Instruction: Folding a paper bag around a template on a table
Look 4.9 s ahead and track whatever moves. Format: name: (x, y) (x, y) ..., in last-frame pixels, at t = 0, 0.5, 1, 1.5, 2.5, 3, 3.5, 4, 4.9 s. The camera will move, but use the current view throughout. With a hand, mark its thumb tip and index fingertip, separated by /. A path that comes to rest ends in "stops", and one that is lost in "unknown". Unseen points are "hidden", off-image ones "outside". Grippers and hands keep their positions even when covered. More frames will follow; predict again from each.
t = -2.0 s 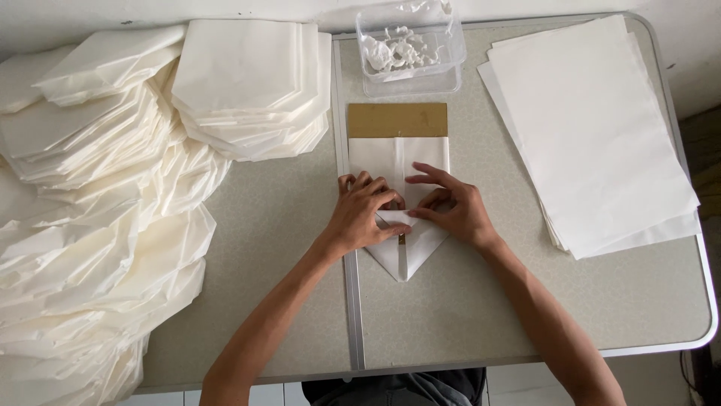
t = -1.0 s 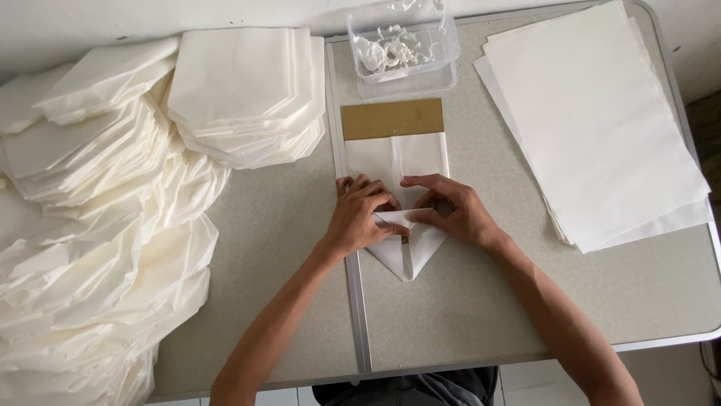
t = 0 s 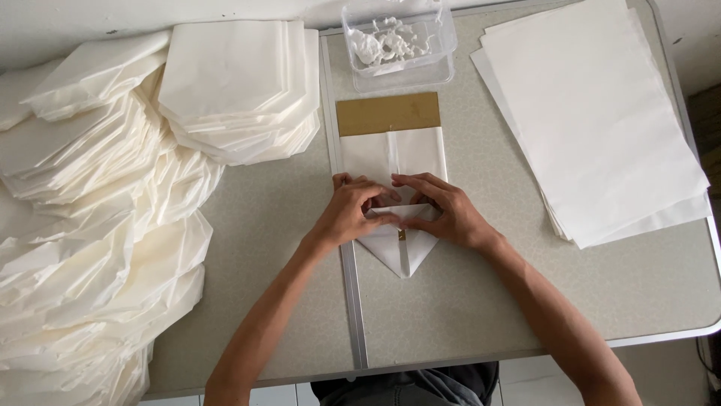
left hand: (404, 221)/(395, 201) (386, 202)/(396, 184) (386, 216)/(398, 194) (364, 216)/(398, 192) (394, 199)/(391, 192) (390, 199)/(388, 193) (389, 200)/(389, 195) (394, 200)/(389, 196) (400, 202)/(395, 197)
right hand: (401, 226)/(395, 177) (404, 224)/(396, 178) (426, 208)/(403, 184) (434, 214)/(407, 184) (415, 198)/(408, 176) (388, 111)/(380, 75) (361, 85)/(365, 54) (420, 203)/(414, 163) (425, 202)/(418, 184)

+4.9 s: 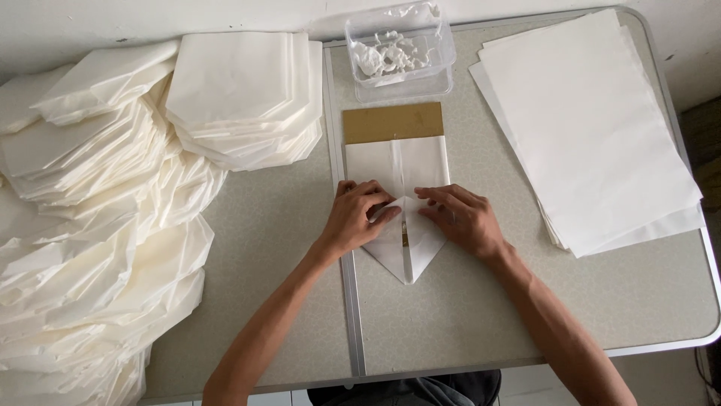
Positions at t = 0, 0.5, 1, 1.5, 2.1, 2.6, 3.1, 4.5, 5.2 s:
left hand: (399, 210)/(394, 205) (400, 206)/(390, 209) (402, 219)/(389, 210) (399, 217)/(390, 209) (406, 244)/(400, 209) (406, 226)/(394, 210) (410, 240)/(395, 214) (409, 234)/(394, 217) (404, 229)/(394, 214)
right hand: (423, 211)/(417, 192) (430, 209)/(414, 206) (424, 205)/(397, 203) (425, 205)/(397, 208) (430, 221)/(409, 184) (441, 226)/(409, 199) (412, 223)/(410, 172) (403, 222)/(405, 179) (412, 226)/(407, 180)

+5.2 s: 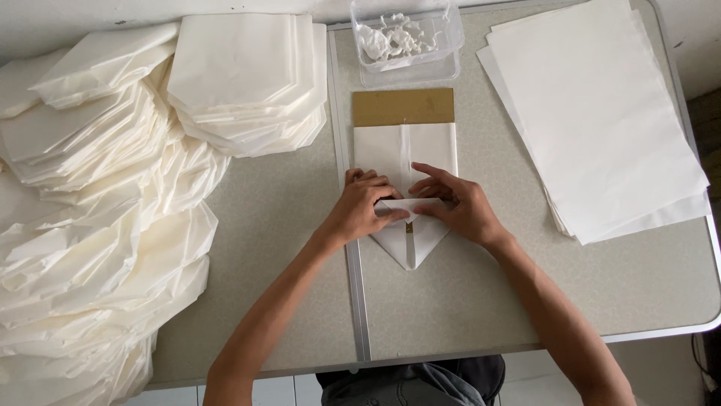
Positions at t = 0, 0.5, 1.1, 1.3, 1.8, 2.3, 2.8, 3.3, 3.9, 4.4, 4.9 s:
left hand: (410, 216)/(400, 201) (413, 213)/(407, 201) (418, 219)/(413, 203) (419, 225)/(414, 199) (408, 206)/(407, 204) (410, 211)/(411, 200) (400, 231)/(413, 192) (411, 238)/(413, 203) (423, 269)/(417, 252) (415, 267)/(412, 263) (408, 247)/(407, 246)
right hand: (418, 212)/(414, 166) (422, 217)/(420, 170) (422, 216)/(424, 161) (430, 200)/(428, 164) (413, 237)/(412, 172) (442, 219)/(431, 167) (438, 222)/(436, 165) (419, 267)/(408, 180) (423, 233)/(416, 175) (421, 242)/(413, 181) (421, 263)/(410, 206)

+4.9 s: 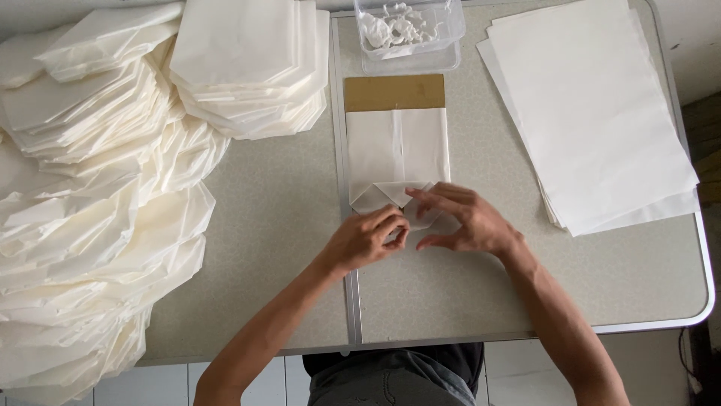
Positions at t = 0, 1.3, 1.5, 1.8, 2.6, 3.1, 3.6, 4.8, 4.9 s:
left hand: (403, 233)/(402, 232) (387, 242)/(380, 224) (386, 233)/(375, 225) (387, 233)/(372, 227) (388, 223)/(371, 225) (389, 240)/(372, 228) (379, 230)/(383, 215) (400, 225)/(387, 213) (399, 226)/(382, 213)
right hand: (415, 248)/(406, 190) (412, 224)/(403, 179) (413, 224)/(401, 181) (414, 223)/(403, 184) (414, 215)/(406, 174) (417, 230)/(400, 193) (419, 230)/(400, 204) (402, 229)/(397, 204) (396, 237)/(390, 212)

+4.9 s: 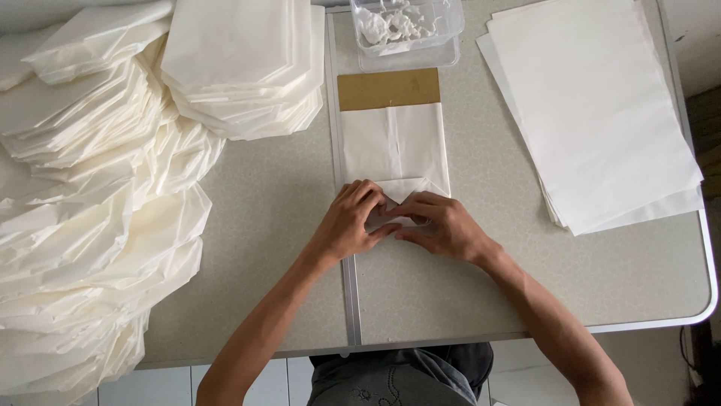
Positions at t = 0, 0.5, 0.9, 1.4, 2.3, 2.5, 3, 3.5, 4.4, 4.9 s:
left hand: (398, 227)/(381, 214) (394, 230)/(379, 216) (398, 231)/(381, 221) (396, 226)/(378, 220) (393, 234)/(377, 218) (392, 234)/(381, 218) (390, 233)/(383, 218) (386, 232)/(381, 219) (377, 224)/(389, 206) (388, 218)/(383, 198)
right hand: (395, 239)/(388, 214) (400, 237)/(399, 226) (416, 230)/(419, 218) (392, 112)/(395, 81) (404, 161)/(397, 142) (416, 223)/(411, 214) (420, 235)/(415, 231) (400, 253)/(395, 236) (412, 222)/(406, 188) (408, 215)/(408, 181)

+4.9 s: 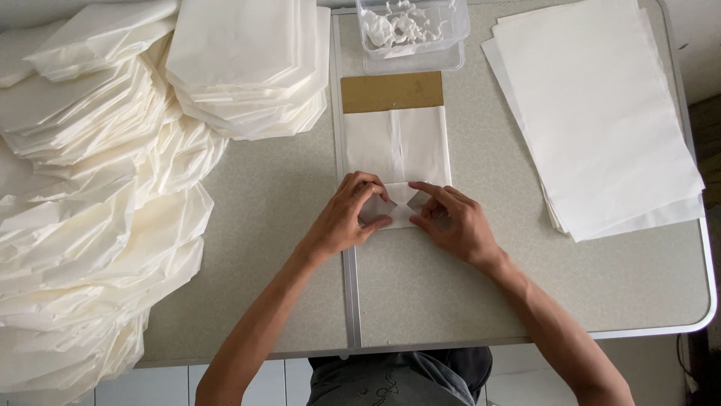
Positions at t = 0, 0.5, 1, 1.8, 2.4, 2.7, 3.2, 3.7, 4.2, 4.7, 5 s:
left hand: (391, 222)/(387, 201) (397, 210)/(391, 184) (392, 201)/(399, 189) (400, 209)/(392, 204) (399, 206)/(393, 187) (401, 205)/(392, 181) (383, 229)/(397, 184) (373, 231)/(398, 178) (406, 218)/(402, 169) (399, 208)/(400, 174) (399, 209)/(401, 177)
right hand: (412, 219)/(412, 185) (405, 208)/(411, 174) (406, 208)/(410, 175) (408, 205)/(403, 175) (404, 209)/(404, 174) (404, 205)/(407, 171) (405, 217)/(415, 161) (413, 219)/(416, 165) (405, 215)/(420, 157) (420, 221)/(417, 162) (400, 222)/(416, 155)

